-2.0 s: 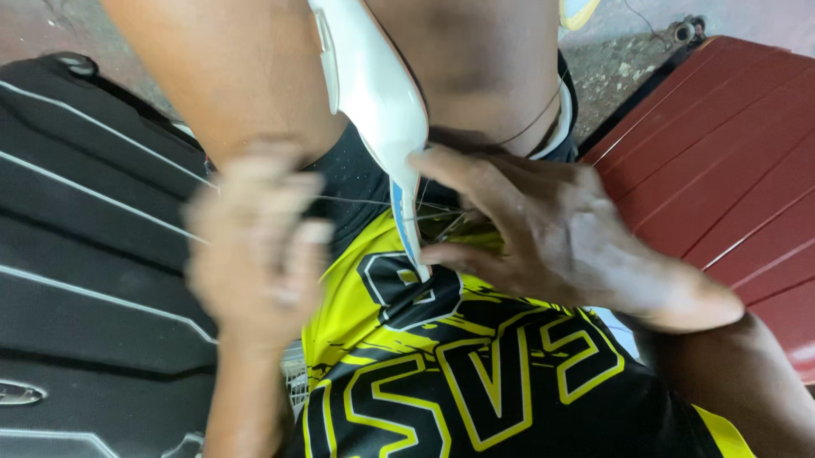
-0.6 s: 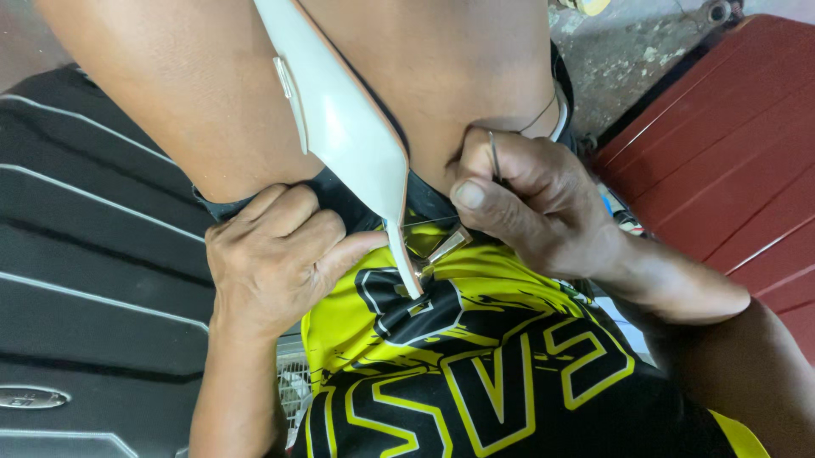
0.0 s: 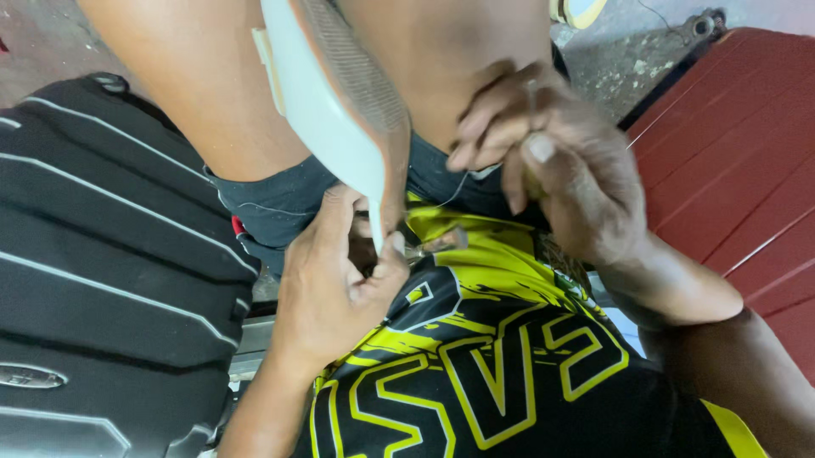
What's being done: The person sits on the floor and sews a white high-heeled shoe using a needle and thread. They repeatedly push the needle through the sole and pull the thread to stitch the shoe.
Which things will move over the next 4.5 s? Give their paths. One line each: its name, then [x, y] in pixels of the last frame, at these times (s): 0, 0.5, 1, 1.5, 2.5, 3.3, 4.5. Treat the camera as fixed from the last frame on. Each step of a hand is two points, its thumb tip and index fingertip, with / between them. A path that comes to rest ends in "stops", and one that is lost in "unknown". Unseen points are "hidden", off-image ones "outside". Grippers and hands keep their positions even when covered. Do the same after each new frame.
white high-heeled shoe: [350, 121] [367, 130] [361, 132] [361, 135] [334, 114] [370, 110] [384, 124]
sewing awl needle: [532, 114] [414, 216] [439, 177] [403, 211] [381, 200] [423, 182] [433, 199]
thin sewing thread: [452, 195] [426, 235] hidden hidden hidden hidden hidden
left hand: [398, 237]/[373, 179] [381, 249]/[379, 188] [365, 267]/[372, 199] [360, 278]/[376, 195] [362, 259]/[349, 171] [414, 252]/[373, 145] [419, 274]/[400, 177]
right hand: [538, 135]/[488, 154] [456, 215]/[428, 203] [480, 184]/[451, 168] [452, 212]/[405, 200] [428, 208]/[384, 187] [463, 185]/[428, 169] [454, 205]/[432, 193]

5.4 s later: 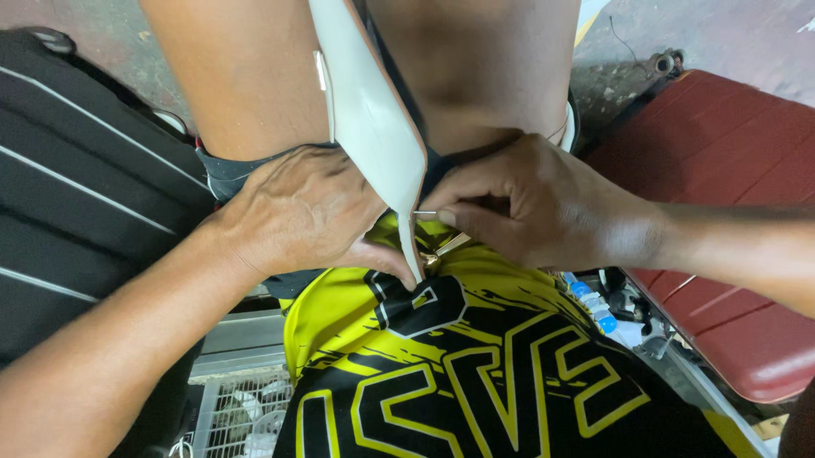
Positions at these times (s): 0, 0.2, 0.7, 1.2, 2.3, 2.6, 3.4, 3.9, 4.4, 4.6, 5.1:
white high-heeled shoe: [379, 134] [376, 136] [376, 135] [404, 119] [405, 119] [403, 120] [409, 119] [402, 118] [394, 117] [402, 115] [410, 117]
sewing awl needle: [428, 212] [416, 213] [418, 211] [428, 201] [434, 195] [431, 196] [435, 201] [425, 205] hidden hidden hidden
thin sewing thread: hidden hidden hidden hidden [384, 213] [377, 219] [398, 207] [398, 206] [453, 193] [462, 189] [478, 190]
left hand: [410, 286]/[385, 187] [403, 281]/[378, 192] [407, 281]/[380, 190] [403, 269]/[379, 183] [366, 225]/[355, 219] [299, 196]/[328, 185] [385, 216]/[386, 202] [387, 213]/[383, 205] [426, 226]/[376, 179] [439, 228]/[381, 181] [460, 210]/[464, 188]
right hand: [453, 228]/[428, 215] [456, 230]/[419, 204] [449, 226]/[435, 211] [451, 213]/[444, 202] [461, 208]/[441, 195] [458, 205]/[437, 193] [446, 230]/[453, 203] [431, 209]/[495, 210] [487, 203]/[541, 198] [495, 201]/[549, 198] [480, 224]/[535, 214]

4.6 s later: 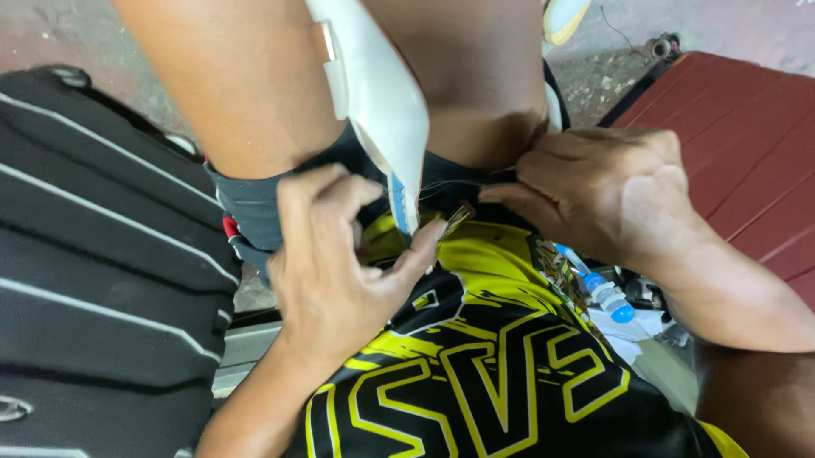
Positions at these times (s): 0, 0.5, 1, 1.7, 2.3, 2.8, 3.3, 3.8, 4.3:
white high-heeled shoe: [390, 114] [395, 115] [391, 116] [397, 117] [399, 94] [425, 128] [414, 128] [425, 131] [422, 137]
sewing awl needle: hidden hidden [504, 207] [492, 189] [517, 174] [544, 183] [523, 183] [513, 187] [491, 213]
thin sewing thread: [456, 183] [471, 182] [470, 182] [445, 178] hidden hidden hidden [471, 188] [467, 215]
left hand: [434, 222]/[373, 178] [452, 202]/[453, 179] [441, 211]/[450, 173] [453, 214]/[446, 198] [456, 212]/[462, 193] [476, 228]/[475, 220] [439, 224]/[452, 201] [459, 220]/[461, 209] [438, 228]/[439, 211]
right hand: [489, 192]/[541, 186] [475, 215]/[529, 202] [503, 220]/[558, 205] [471, 180]/[474, 171] [493, 185]/[495, 157] [509, 199]/[512, 178] [489, 199]/[494, 186] [479, 216]/[492, 185] [472, 236]/[482, 221]

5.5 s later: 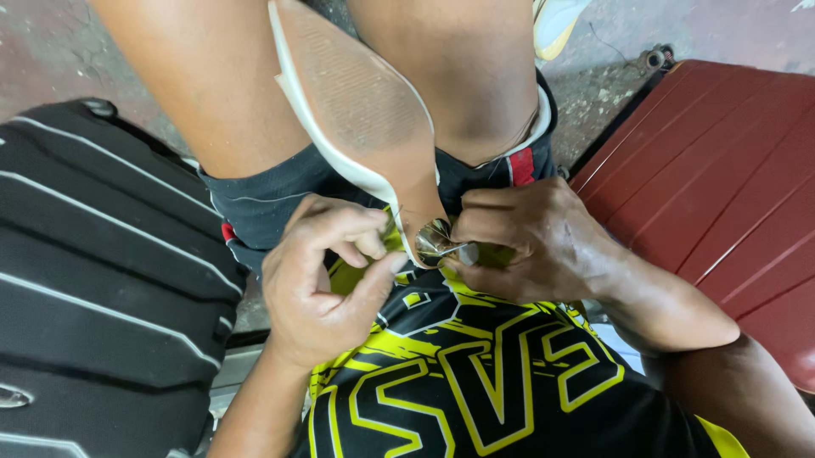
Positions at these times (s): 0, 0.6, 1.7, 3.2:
sewing awl needle: [456, 246] [498, 223] hidden [456, 218]
left hand: [401, 252]/[375, 217] [394, 234]/[405, 168] [426, 236]/[372, 141] [294, 225]/[266, 275]
right hand: [453, 268]/[471, 246] [468, 254]/[465, 243] unknown

